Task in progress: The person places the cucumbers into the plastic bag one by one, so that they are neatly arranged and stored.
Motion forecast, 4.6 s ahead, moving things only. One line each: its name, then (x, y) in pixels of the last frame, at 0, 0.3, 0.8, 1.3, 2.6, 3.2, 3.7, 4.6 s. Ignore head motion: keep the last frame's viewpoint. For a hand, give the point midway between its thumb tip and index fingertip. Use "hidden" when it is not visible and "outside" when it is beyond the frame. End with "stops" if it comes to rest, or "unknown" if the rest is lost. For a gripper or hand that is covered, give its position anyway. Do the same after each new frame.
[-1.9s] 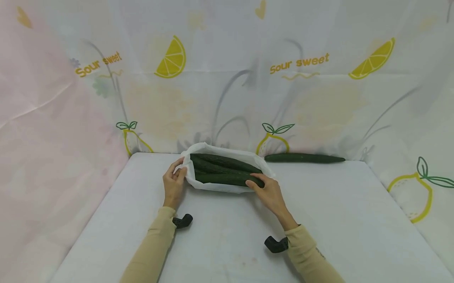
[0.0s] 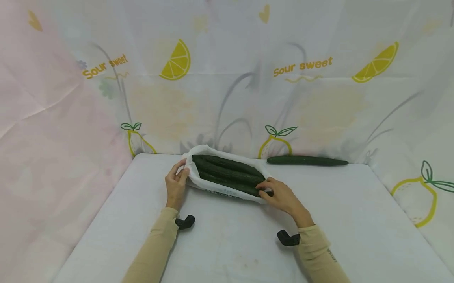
long dark green cucumber: (307, 160) (307, 160) (307, 160) (307, 160) (307, 160) (307, 160) (307, 168) (306, 172)
right hand: (253, 192) (255, 192) (259, 185) (270, 180) (334, 171) (330, 167) (326, 167) (330, 178)

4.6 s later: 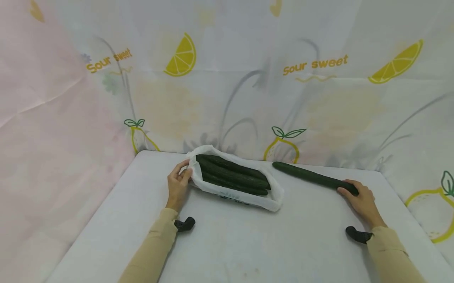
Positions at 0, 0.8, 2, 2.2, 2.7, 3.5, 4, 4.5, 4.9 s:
long dark green cucumber: (315, 178) (320, 177) (303, 173) (294, 175) (277, 180) (258, 184) (249, 183) (241, 181) (237, 180)
right hand: (340, 184) (346, 192) (332, 188) (324, 188) (306, 190) (284, 191) (274, 189) (262, 186) (257, 182)

